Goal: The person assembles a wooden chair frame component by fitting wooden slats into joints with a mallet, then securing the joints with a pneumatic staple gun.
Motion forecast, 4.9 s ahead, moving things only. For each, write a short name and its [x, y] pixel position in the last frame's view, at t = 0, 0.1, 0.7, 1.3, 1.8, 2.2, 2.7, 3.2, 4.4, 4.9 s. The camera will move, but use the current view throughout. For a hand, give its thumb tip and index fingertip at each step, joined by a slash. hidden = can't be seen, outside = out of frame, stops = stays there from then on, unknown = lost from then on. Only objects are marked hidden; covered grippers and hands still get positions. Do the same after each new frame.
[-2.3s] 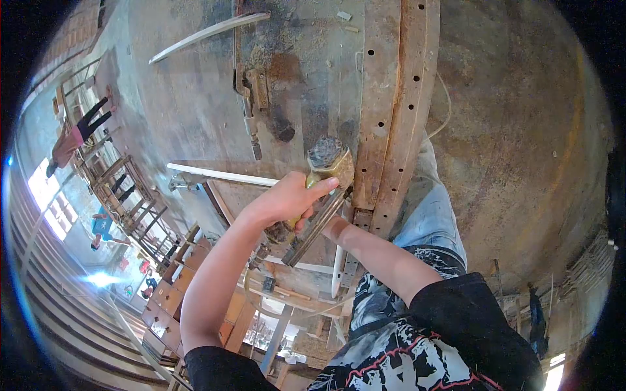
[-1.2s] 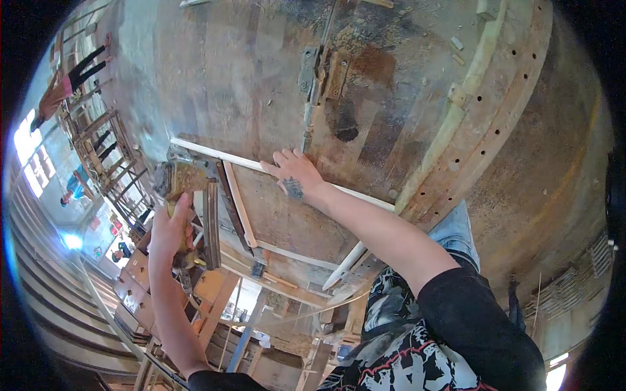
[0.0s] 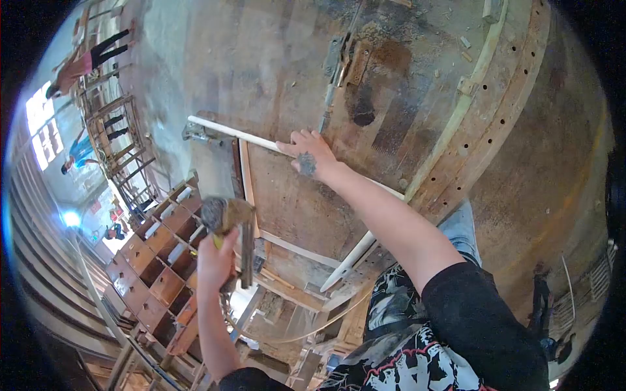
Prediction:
pneumatic staple gun: [227, 230] [238, 253] [333, 270] [387, 320] [464, 309] [496, 295] [564, 247] [595, 224] hidden hidden
left hand: [235, 230]/[233, 242] [244, 253]/[245, 263] [356, 311]/[331, 292] [380, 336]/[375, 334] [430, 340]/[424, 341] [454, 330]/[450, 331] [432, 366]/[415, 365] [487, 197]/[457, 215] unknown
right hand: [298, 161]/[280, 147] [298, 162]/[280, 148] [345, 267]/[346, 263] [399, 297]/[414, 300] [464, 290]/[475, 292] [498, 279]/[503, 279] [574, 239]/[574, 247] [605, 223]/[601, 236] unknown

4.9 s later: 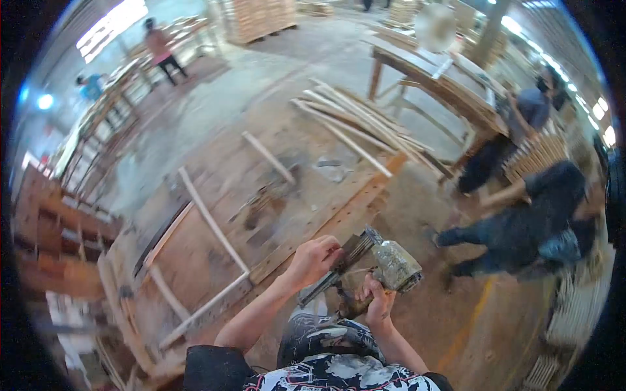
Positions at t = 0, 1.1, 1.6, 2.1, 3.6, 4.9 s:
pneumatic staple gun: [372, 268] [228, 285] [225, 260] [245, 249] [289, 258] [288, 246]
left hand: [338, 251]/[337, 248] [214, 282]/[218, 291] [209, 269]/[206, 273] [231, 264]/[234, 275] [246, 239]/[254, 253] [244, 235]/[256, 252]
right hand: [369, 279]/[367, 285] [218, 291]/[222, 304] [224, 264]/[231, 274] [240, 251]/[250, 260] [301, 253]/[288, 270] [263, 274]/[260, 264]

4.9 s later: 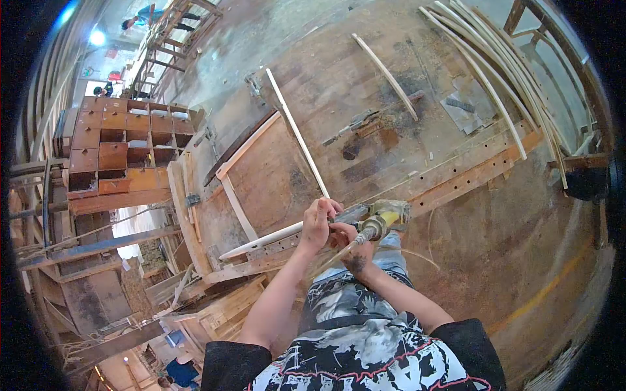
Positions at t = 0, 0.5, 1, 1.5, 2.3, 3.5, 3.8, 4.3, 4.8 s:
pneumatic staple gun: [374, 219] [372, 221] [344, 232] [228, 208] [251, 115] [301, 95] [276, 122] [212, 225] [207, 230]
wooden chair frame: [298, 137] [298, 137] [298, 137] [298, 137] [298, 137] [298, 137] [298, 137] [291, 139] [282, 130]
left hand: [321, 199]/[332, 217] [327, 210]/[332, 222] [292, 232]/[296, 230] [231, 217]/[234, 213] [251, 117]/[245, 122] [297, 97]/[289, 92] [269, 137]/[265, 136] [216, 237]/[211, 220] [212, 239]/[203, 229]
right hand: [333, 240]/[334, 227] [375, 249]/[364, 249] [330, 236]/[329, 233] [252, 236]/[254, 224] [300, 151]/[301, 135] [301, 160]/[304, 134] [302, 150]/[301, 135] [300, 161]/[304, 153] [292, 161]/[300, 154]

